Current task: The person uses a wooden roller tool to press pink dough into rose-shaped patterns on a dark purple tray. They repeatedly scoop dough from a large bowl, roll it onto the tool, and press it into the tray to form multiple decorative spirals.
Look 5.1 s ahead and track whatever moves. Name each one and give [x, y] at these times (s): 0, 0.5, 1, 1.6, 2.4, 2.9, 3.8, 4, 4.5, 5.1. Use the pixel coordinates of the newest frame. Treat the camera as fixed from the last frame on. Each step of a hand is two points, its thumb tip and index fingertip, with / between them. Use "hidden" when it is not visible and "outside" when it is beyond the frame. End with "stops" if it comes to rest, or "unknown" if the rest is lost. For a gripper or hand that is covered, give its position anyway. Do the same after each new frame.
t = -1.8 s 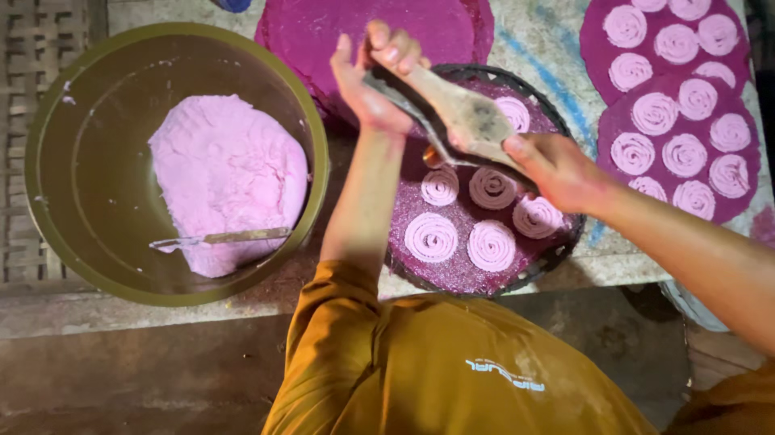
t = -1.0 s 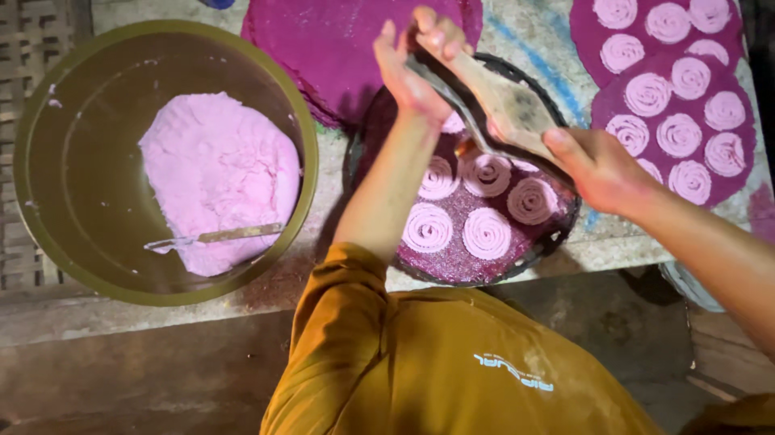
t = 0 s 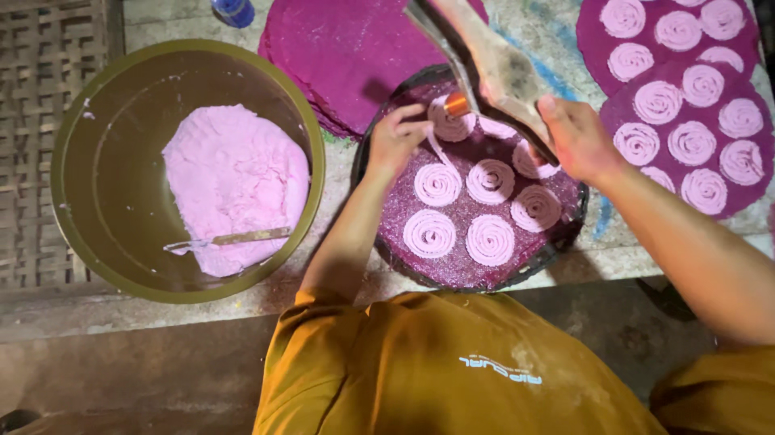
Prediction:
wooden press handle with white plunger: [509, 75] [608, 109] [671, 137] [676, 137] [546, 135] [475, 166] [571, 134] [613, 124] [518, 74] [333, 54]
dark press handle with copper barrel: [470, 99] [554, 127] [608, 150] [618, 146] [505, 154] [448, 189] [528, 153] [563, 137] [483, 87] [361, 68]
round black woven tray: [472, 179] [472, 179] [481, 170] [478, 172] [486, 171] [482, 168] [473, 168] [474, 177] [481, 186] [494, 195]
purple mesh mat with dough spirals: [478, 184] [478, 184] [485, 174] [480, 175] [489, 176] [482, 174] [479, 170] [480, 176] [484, 188] [499, 195]
left hand: [425, 129]/[422, 107] [420, 187]/[421, 170] [418, 198]/[425, 189] [381, 170]/[377, 157] [406, 169]/[375, 139] [366, 158]/[386, 109] [416, 208]/[397, 197] [418, 215]/[407, 213] [401, 212]/[387, 208] [413, 217]/[402, 196]
right hand: [546, 98]/[530, 135] [633, 168]/[566, 163] [679, 210]/[595, 197] [674, 207]/[598, 198] [594, 176]/[536, 199] [526, 182]/[509, 222] [628, 175]/[570, 192] [655, 167]/[580, 180] [540, 115]/[504, 105] [389, 94]/[400, 61]

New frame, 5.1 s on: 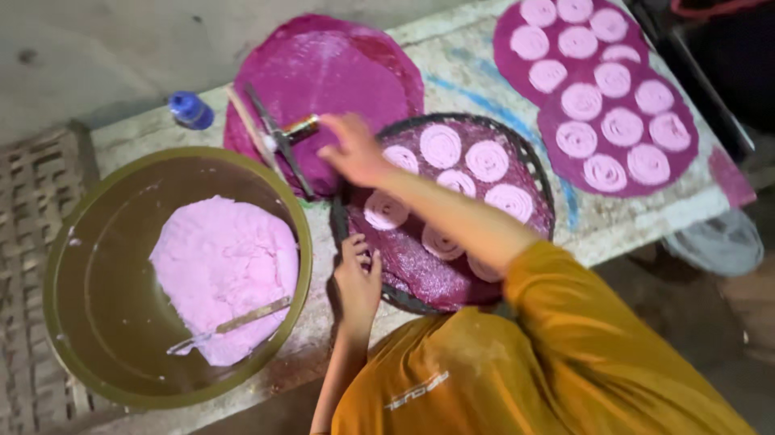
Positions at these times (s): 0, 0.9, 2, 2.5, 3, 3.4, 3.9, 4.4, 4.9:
wooden press handle with white plunger: [254, 130] [254, 130] [357, 134] [377, 211] [368, 224] [364, 227] [357, 235] [346, 239] [340, 220]
dark press handle with copper barrel: [282, 138] [282, 138] [323, 158] [369, 239] [361, 253] [358, 253] [353, 266] [341, 269] [333, 251]
round black woven tray: [443, 213] [453, 202] [419, 198] stops
purple mesh mat with dough spirals: [448, 211] [457, 205] [425, 200] stops
left hand: [376, 253]/[361, 237] [372, 243]/[361, 217] [276, 223]/[259, 184] [267, 204]/[287, 208] [257, 230]/[280, 222] [268, 227]/[290, 227] [256, 235]/[277, 238] [239, 242]/[262, 244] [230, 213]/[255, 217]
right hand: [324, 150]/[326, 121] [559, 192]/[565, 192] [410, 122]/[391, 145] [426, 194]/[456, 218] [420, 208]/[447, 228] [407, 215]/[427, 221] [401, 223]/[415, 224] [391, 228]/[407, 226] [377, 208]/[384, 198]

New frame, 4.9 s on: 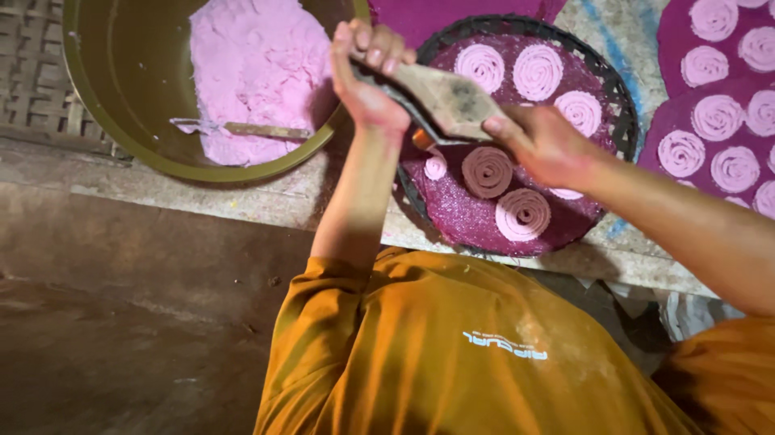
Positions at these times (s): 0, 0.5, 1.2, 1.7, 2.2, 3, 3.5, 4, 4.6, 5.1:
wooden press handle with white plunger: [454, 103] [497, 113] [493, 135] [453, 88] [491, 142] [514, 167] [527, 161] [582, 131] [501, 392] [477, 289]
dark press handle with copper barrel: [430, 130] [471, 140] [472, 163] [432, 117] [468, 168] [485, 187] [501, 178] [544, 154] [408, 360] [246, 212]
left hand: [339, 26]/[361, 48] [388, 42]/[405, 62] [393, 60]/[402, 83] [347, 3]/[362, 31] [403, 61]/[408, 84] [437, 75]/[443, 96] [432, 156]/[443, 158] [453, 170]/[456, 117] [455, 343]/[480, 322] [354, 264]/[373, 249]
right hand: [487, 117]/[488, 116] [538, 126]/[550, 154] [540, 151]/[557, 185] [492, 105]/[493, 127] [536, 158]/[549, 198] [549, 190]/[547, 224] [559, 193]/[549, 225] [602, 187]/[568, 208] [556, 374]/[534, 299] [544, 275]/[557, 222]

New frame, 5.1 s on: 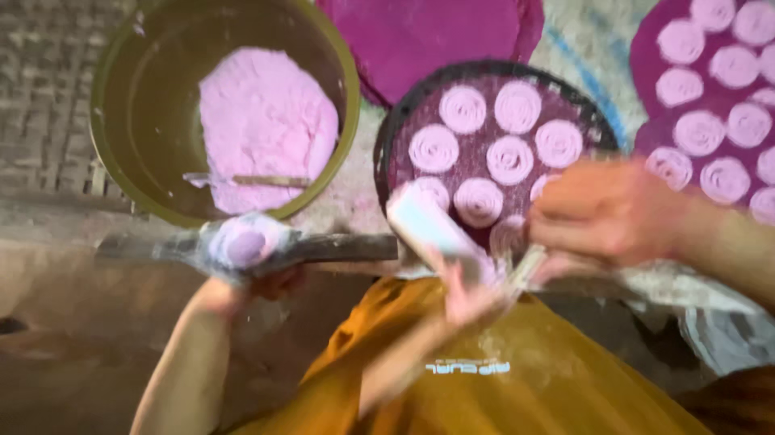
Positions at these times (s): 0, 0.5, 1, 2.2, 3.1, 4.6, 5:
wooden press handle with white plunger: [454, 308] [294, 144] [290, 152] [293, 151] [299, 157] [291, 160] [192, 159]
dark press handle with copper barrel: [246, 247] [308, 223] [305, 225] [309, 224] [314, 228] [307, 231] [245, 233]
left hand: [350, 289]/[367, 273] [311, 248]/[322, 226] [306, 251]/[320, 238] [313, 251]/[317, 229] [317, 255]/[326, 242] [310, 255]/[321, 241] [257, 258]/[268, 242]
right hand: [522, 291]/[531, 239] [447, 194]/[443, 183] [451, 207]/[448, 197] [458, 205]/[456, 195] [464, 216]/[468, 214] [470, 177]/[464, 173] [472, 86]/[482, 80]

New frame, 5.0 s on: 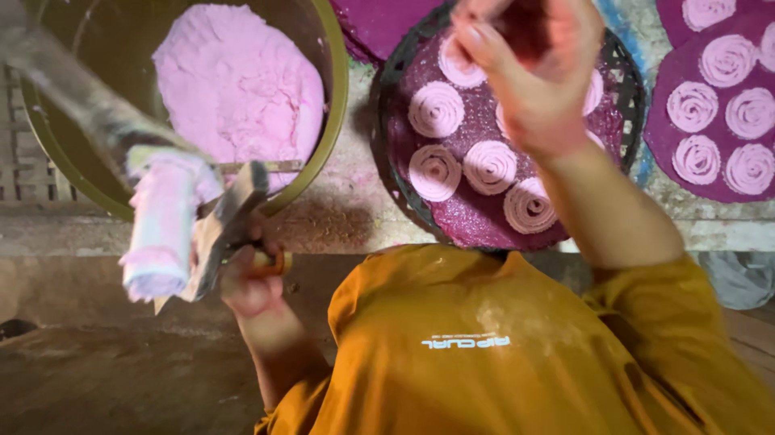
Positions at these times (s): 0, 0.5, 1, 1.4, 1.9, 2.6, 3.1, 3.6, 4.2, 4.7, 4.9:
wooden press handle with white plunger: [145, 157] [118, 180] outside outside outside stops
dark press handle with copper barrel: [226, 230] [207, 243] outside outside outside stops
round black woven tray: [506, 127] [506, 127] [506, 127] [506, 127] [506, 127] [506, 127] [506, 127] [506, 127] [506, 127] [506, 127] [511, 53]
purple mesh mat with dough spirals: [506, 130] [506, 130] [506, 130] [515, 128] [518, 137] [541, 151] [772, 187] outside outside outside outside
left hand: [244, 256]/[255, 234] [228, 254]/[227, 226] outside outside [439, 48]/[448, 27] [484, 44]/[473, 41] [710, 75]/[705, 62] [746, 11]/[740, 0] outside outside outside
right hand: [475, 37]/[487, 28] [493, 70]/[492, 31] [650, 167]/[660, 156] [609, 175]/[624, 165] [640, 174]/[641, 175] [674, 166]/[670, 166] outside outside outside outside outside

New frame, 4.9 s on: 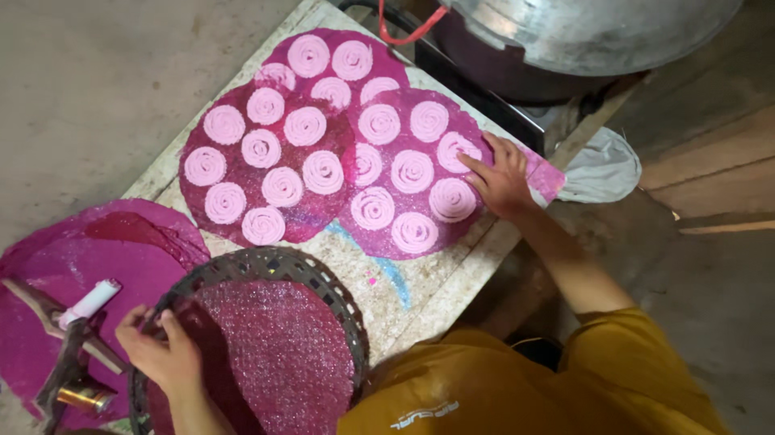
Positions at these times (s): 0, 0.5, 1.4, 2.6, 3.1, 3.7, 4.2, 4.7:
dark press handle with copper barrel: [65, 375] [65, 375] [65, 375] [83, 342] outside outside outside outside
round black woven tray: [249, 356] [250, 364] [248, 370] [228, 375] stops
left hand: [166, 313]/[144, 311] [173, 355]/[151, 356] [174, 378]/[154, 376] outside outside outside outside outside
right hand: [467, 180]/[460, 158] [470, 167]/[467, 144] [464, 153]/[461, 131] [78, 321]/[79, 315] outside outside outside outside

